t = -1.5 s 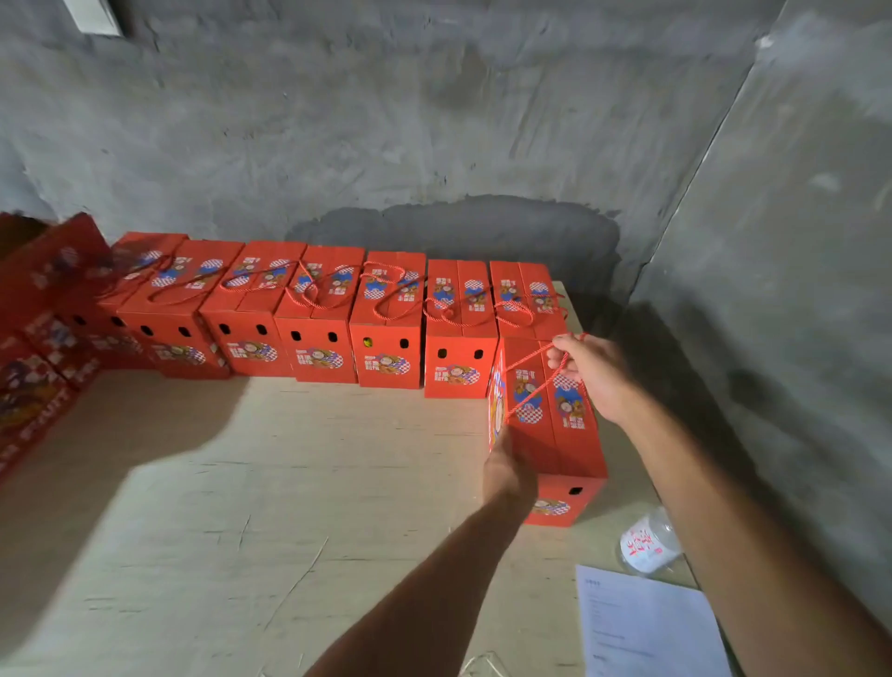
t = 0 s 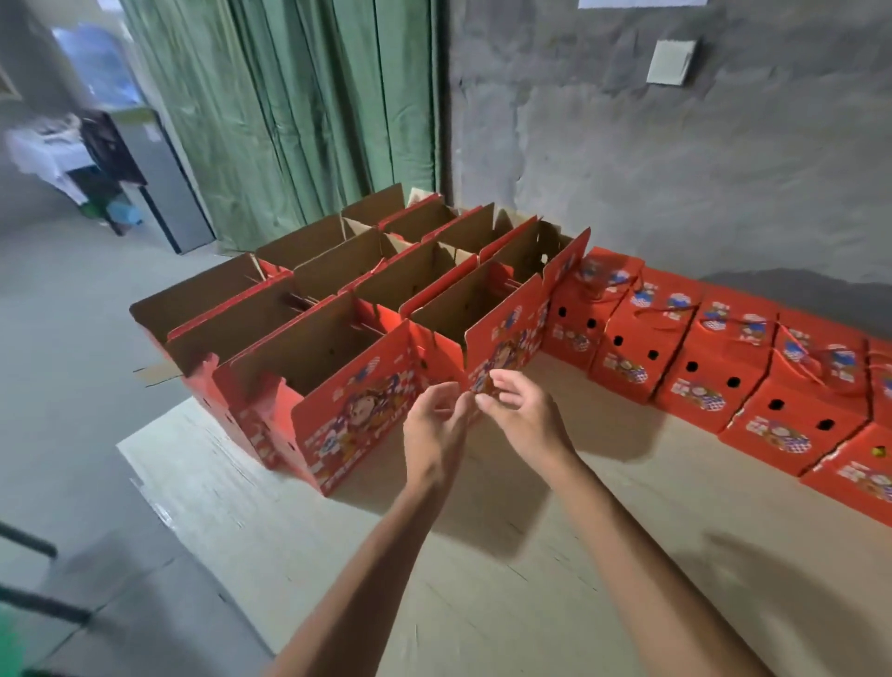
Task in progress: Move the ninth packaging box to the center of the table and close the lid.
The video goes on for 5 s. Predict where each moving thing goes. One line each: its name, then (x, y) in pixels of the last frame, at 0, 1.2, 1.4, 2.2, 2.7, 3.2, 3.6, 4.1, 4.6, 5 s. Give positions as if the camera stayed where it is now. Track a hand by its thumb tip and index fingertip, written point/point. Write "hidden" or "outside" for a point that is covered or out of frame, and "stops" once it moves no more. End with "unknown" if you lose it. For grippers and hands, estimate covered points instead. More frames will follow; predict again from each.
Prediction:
red fruit gift box: (481, 328) (491, 379) (509, 405) (727, 577) (704, 565) (719, 656) outside (704, 657) (708, 670) (715, 676)
left hand: (467, 392)/(460, 386) (509, 383)/(506, 402) (561, 439)/(567, 452) (736, 631)/(748, 638) (788, 631)/(786, 625) outside outside/(757, 646) (698, 584)/(709, 581) (739, 648)/(726, 622) (747, 643)/(701, 624)
right hand: (478, 395)/(488, 373) (527, 376)/(513, 383) (583, 430)/(566, 432) (800, 658)/(805, 641) outside outside outside outside outside outside

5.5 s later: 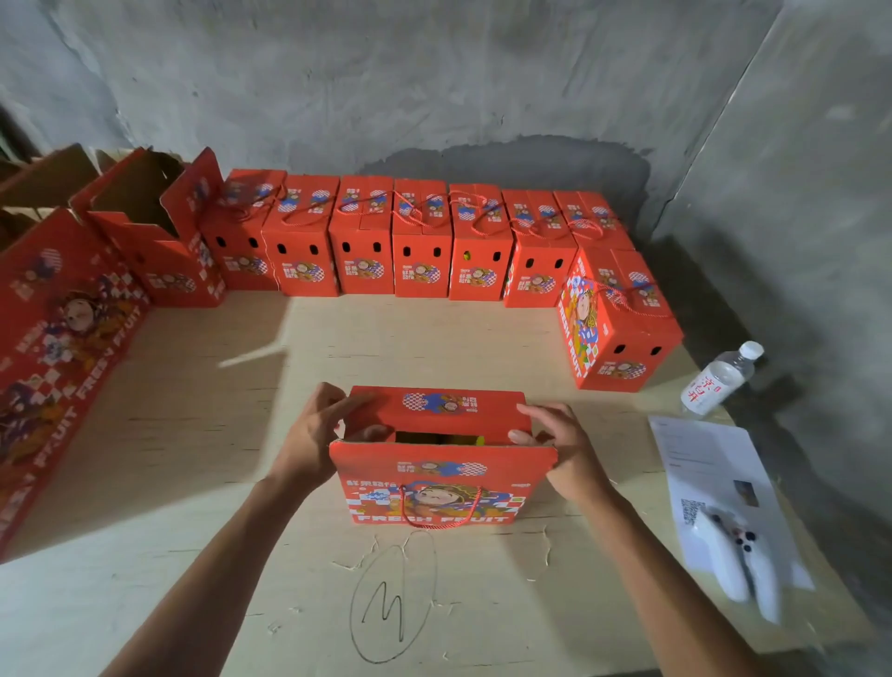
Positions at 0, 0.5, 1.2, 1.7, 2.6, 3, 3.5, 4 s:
left hand: (382, 428)/(375, 395) (375, 423)/(380, 392) (380, 429)/(371, 403) (377, 427)/(373, 399) (408, 443)/(383, 377) (347, 413)/(361, 403) (359, 444)/(369, 450) (425, 442)/(422, 422)
right hand: (513, 434)/(518, 407) (523, 448)/(519, 420) (516, 424)/(523, 410) (516, 422)/(516, 418) (519, 422)/(516, 430) (532, 455)/(531, 431) (525, 452)/(526, 452) (479, 439)/(490, 424)

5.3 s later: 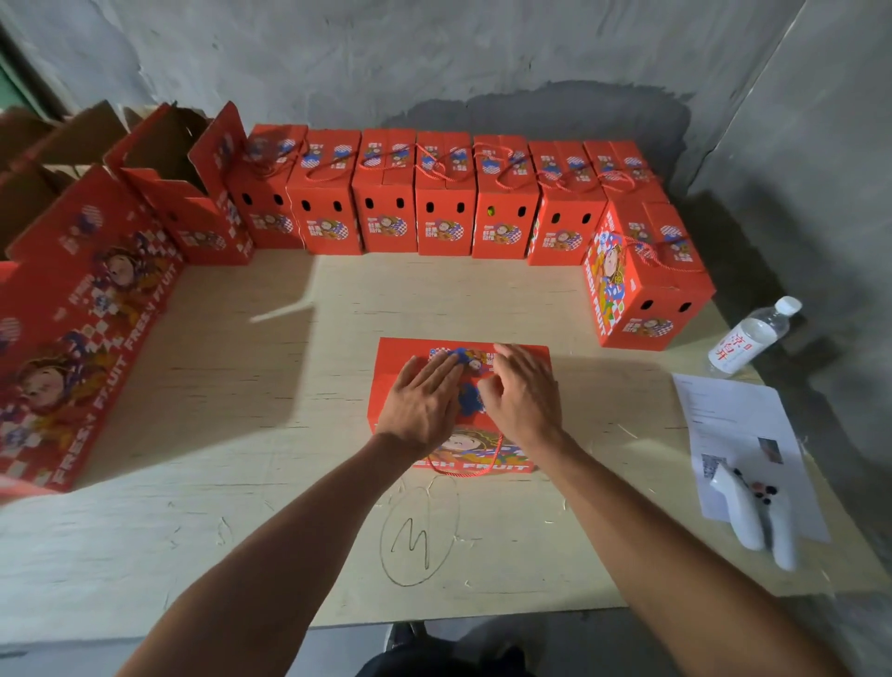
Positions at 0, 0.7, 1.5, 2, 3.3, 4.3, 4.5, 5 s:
left hand: (451, 391)/(457, 363) (431, 365)/(403, 381) (427, 367)/(393, 371) (426, 363)/(397, 372) (441, 425)/(433, 427) (407, 377)/(417, 399) (433, 357)/(451, 370) (430, 342)/(434, 346)
right hand: (493, 376)/(498, 364) (503, 356)/(536, 374) (550, 371)/(532, 398) (551, 374)/(533, 401) (510, 357)/(541, 360) (484, 350)/(479, 371) (454, 341)/(433, 382) (433, 326)/(437, 363)

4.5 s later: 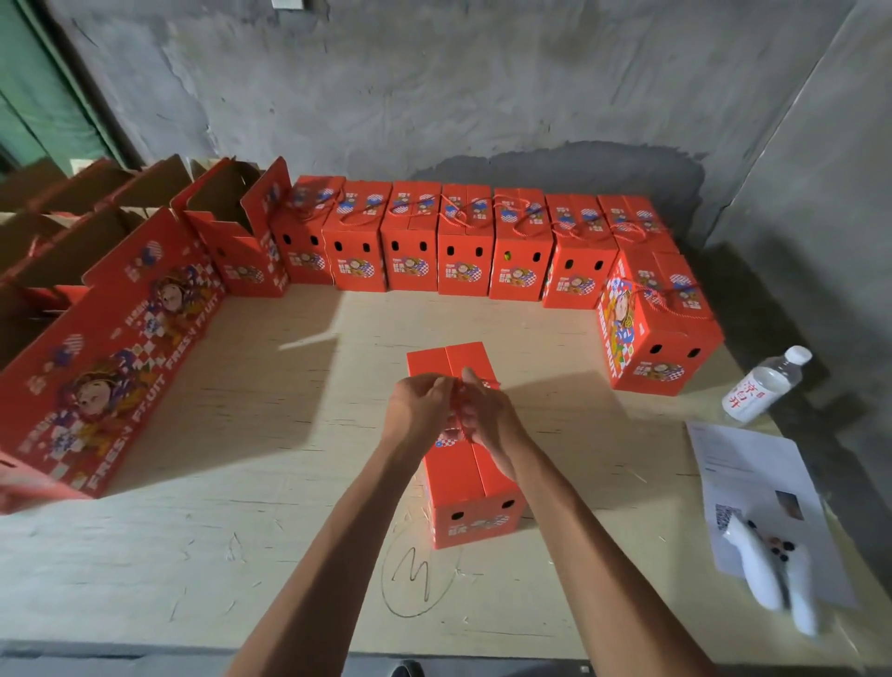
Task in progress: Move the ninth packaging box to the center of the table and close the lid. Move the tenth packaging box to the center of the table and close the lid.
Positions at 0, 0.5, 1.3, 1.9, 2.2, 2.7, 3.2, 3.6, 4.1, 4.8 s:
red fruit gift box: (467, 444) (462, 446) (462, 358) (582, 321) (599, 312) (590, 316) stops
red fruit gift box: (63, 391) (63, 391) (63, 391) (63, 391) (63, 391) (63, 391) (63, 391) (63, 391) (34, 404) (54, 404)
left hand: (441, 385)/(458, 398) (439, 370)/(442, 374) (473, 366)/(452, 318) (592, 330)/(563, 290) (602, 313)/(589, 276) (594, 301)/(579, 281) (463, 306)/(460, 292) (276, 343)/(282, 327) (29, 344)/(31, 337) (11, 374)/(27, 369)
right hand: (462, 371)/(440, 408) (443, 357)/(445, 390) (468, 259)/(464, 281) (592, 228)/(590, 245) (617, 220)/(613, 235) (604, 236)/(607, 253) (478, 289)/(491, 294) (290, 328)/(304, 328) (67, 350)/(64, 340) (47, 368)/(22, 351)

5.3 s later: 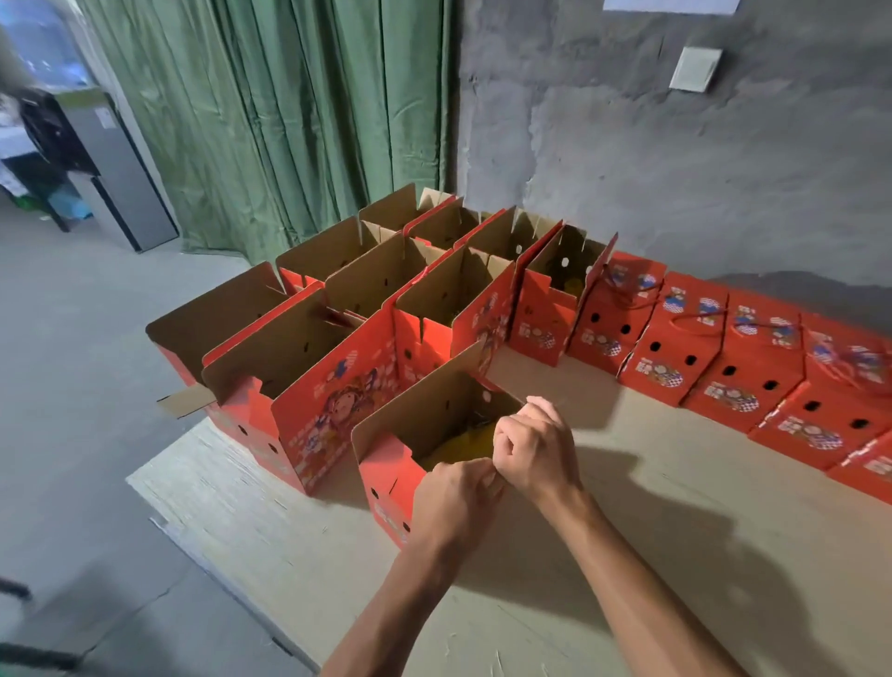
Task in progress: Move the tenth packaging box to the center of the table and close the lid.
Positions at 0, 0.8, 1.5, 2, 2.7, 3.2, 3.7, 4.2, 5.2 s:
red fruit gift box: (435, 449) (719, 590) (767, 634) (750, 638) (743, 637) (741, 635) (735, 630) (733, 630) (759, 666)
left hand: (499, 467)/(487, 483) outside outside/(817, 620) outside/(804, 614) outside/(806, 617) outside/(813, 619) outside/(818, 622) outside/(812, 622) (844, 588)/(822, 549)
right hand: (521, 435)/(517, 449) outside outside outside outside outside outside outside outside

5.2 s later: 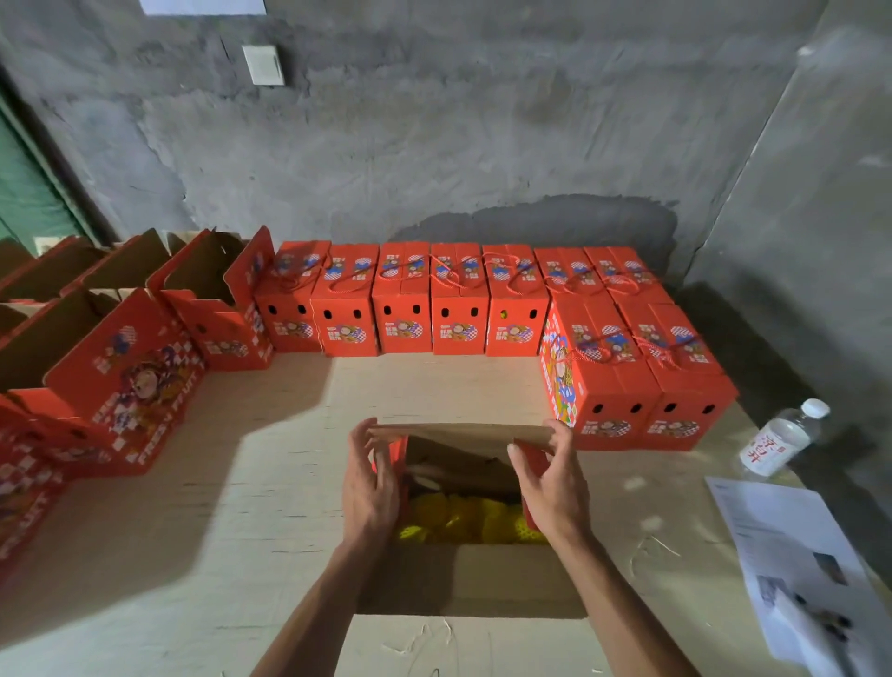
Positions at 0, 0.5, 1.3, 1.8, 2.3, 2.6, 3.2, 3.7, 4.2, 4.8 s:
left hand: (383, 440)/(377, 419) (412, 463)/(384, 449) (419, 468)/(388, 448) (427, 495)/(405, 449) (422, 491)/(411, 446) (422, 491)/(422, 453) (411, 492)/(421, 460) (399, 498)/(403, 476) (402, 486)/(406, 478) (347, 545)/(390, 514)
right hand: (514, 447)/(545, 424) (517, 468)/(541, 447) (508, 469)/(535, 449) (503, 497)/(529, 458) (503, 491)/(529, 461) (510, 497)/(528, 464) (523, 503)/(529, 476) (525, 500)/(528, 476) (530, 486)/(539, 457) (554, 540)/(553, 492)

